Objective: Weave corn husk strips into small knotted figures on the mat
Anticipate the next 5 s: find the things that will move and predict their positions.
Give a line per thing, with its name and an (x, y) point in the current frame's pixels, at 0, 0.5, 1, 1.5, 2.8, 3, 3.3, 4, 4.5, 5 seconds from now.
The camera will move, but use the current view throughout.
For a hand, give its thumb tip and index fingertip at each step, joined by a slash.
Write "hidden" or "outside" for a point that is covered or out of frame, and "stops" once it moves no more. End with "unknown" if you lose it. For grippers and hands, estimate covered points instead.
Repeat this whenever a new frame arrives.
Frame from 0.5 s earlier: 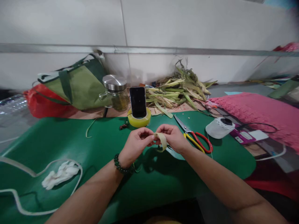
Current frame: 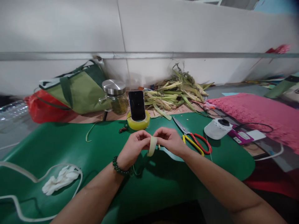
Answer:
pale corn husk strip: (153, 144) (159, 139) (160, 141) (160, 139) (159, 141) (154, 139) (160, 131) stops
left hand: (156, 139)/(152, 140) (156, 135)/(151, 139) (157, 139)/(152, 140) (157, 136)/(153, 137) (157, 137)/(154, 138) (157, 137)/(152, 138) (157, 135)/(152, 137) (156, 132)/(150, 137) (158, 137)/(154, 136) (157, 136)/(152, 136)
right hand: (151, 140)/(153, 139) (152, 140)/(154, 137) (152, 138)/(155, 137) (153, 136)/(156, 135) (154, 136)/(154, 136) (153, 137)/(154, 137) (152, 134)/(155, 136) (152, 139)/(154, 136) (155, 134)/(156, 135) (153, 137)/(155, 137)

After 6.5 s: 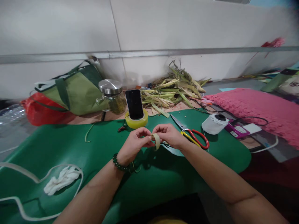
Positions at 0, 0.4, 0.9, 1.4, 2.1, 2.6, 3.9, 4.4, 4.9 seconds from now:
pale corn husk strip: (157, 139) (159, 137) (160, 134) (160, 133) (161, 131) (159, 136) (150, 139) (157, 138) (162, 135)

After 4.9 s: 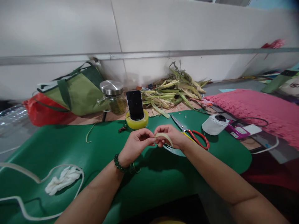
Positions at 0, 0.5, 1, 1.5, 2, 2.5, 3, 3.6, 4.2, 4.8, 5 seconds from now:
pale corn husk strip: (162, 136) (161, 136) (159, 139) (160, 138) (152, 138) (160, 133) (155, 132) (153, 139) (154, 132) (153, 136) (152, 133)
left hand: (159, 139)/(154, 139) (158, 136)/(153, 136) (158, 136)/(152, 138) (159, 139)/(153, 140) (158, 134)/(153, 138) (159, 137)/(152, 138) (159, 137)/(153, 137) (157, 136)/(154, 136) (153, 136)/(152, 142) (154, 134)/(154, 139) (155, 134)/(155, 138)
right hand: (154, 137)/(155, 137) (154, 135)/(155, 136) (152, 139)/(155, 136) (156, 140)/(155, 138) (153, 139)/(155, 136) (154, 135)/(156, 137) (152, 134)/(154, 136) (151, 136)/(154, 135) (151, 136)/(156, 138) (155, 129)/(154, 132) (152, 138)/(151, 134)

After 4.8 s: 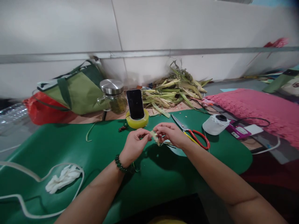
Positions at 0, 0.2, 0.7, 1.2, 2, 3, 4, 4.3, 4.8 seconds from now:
right hand: (155, 129)/(155, 132) (152, 137)/(151, 133) (152, 133)/(155, 135) stops

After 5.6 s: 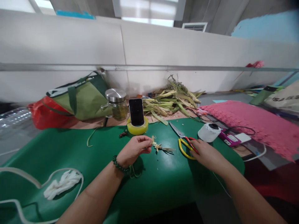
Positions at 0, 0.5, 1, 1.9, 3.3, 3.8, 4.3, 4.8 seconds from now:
red and yellow handled scissors: (184, 139) (190, 135) (189, 153) (195, 155) (197, 158) (179, 161) (177, 163) (188, 158)
left hand: (156, 142)/(151, 145) (156, 142)/(151, 144) (155, 141)/(151, 142) (155, 140)/(152, 141) (155, 140)/(151, 139) (152, 137)/(148, 138) (152, 137)/(147, 139) (159, 142)/(152, 142)
right hand: (192, 149)/(189, 147) (191, 142)/(188, 130) (186, 167)/(184, 149) (190, 164)/(187, 154) (194, 174)/(190, 158) (168, 170)/(177, 159) (165, 173)/(174, 161) (176, 157)/(180, 160)

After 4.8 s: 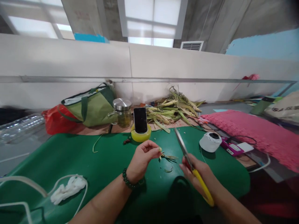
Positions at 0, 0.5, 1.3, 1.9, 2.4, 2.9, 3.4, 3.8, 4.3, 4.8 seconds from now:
pale corn husk strip: (160, 150) (167, 160) (164, 156) (154, 148) (153, 150) (154, 146) (155, 147) (154, 151) (154, 150) (156, 146)
red and yellow handled scissors: (191, 164) (183, 162) (185, 157) (159, 138) (161, 144) (180, 143) (187, 150) (186, 160) (188, 161) (188, 142)
left hand: (163, 148)/(157, 148) (172, 163)/(163, 152) (167, 158)/(163, 150) (151, 150)/(147, 126) (158, 152)/(149, 133) (155, 147)/(155, 139) (156, 147)/(143, 128) (157, 153)/(145, 128) (158, 151)/(147, 129) (157, 146)/(152, 133)
right hand: (179, 163)/(184, 167) (171, 162)/(170, 160) (168, 157)/(172, 153) (154, 146)/(155, 141) (156, 150)/(156, 147) (184, 147)/(184, 143) (181, 166)/(179, 149) (183, 178)/(180, 153) (184, 171)/(184, 154) (189, 146)/(188, 140)

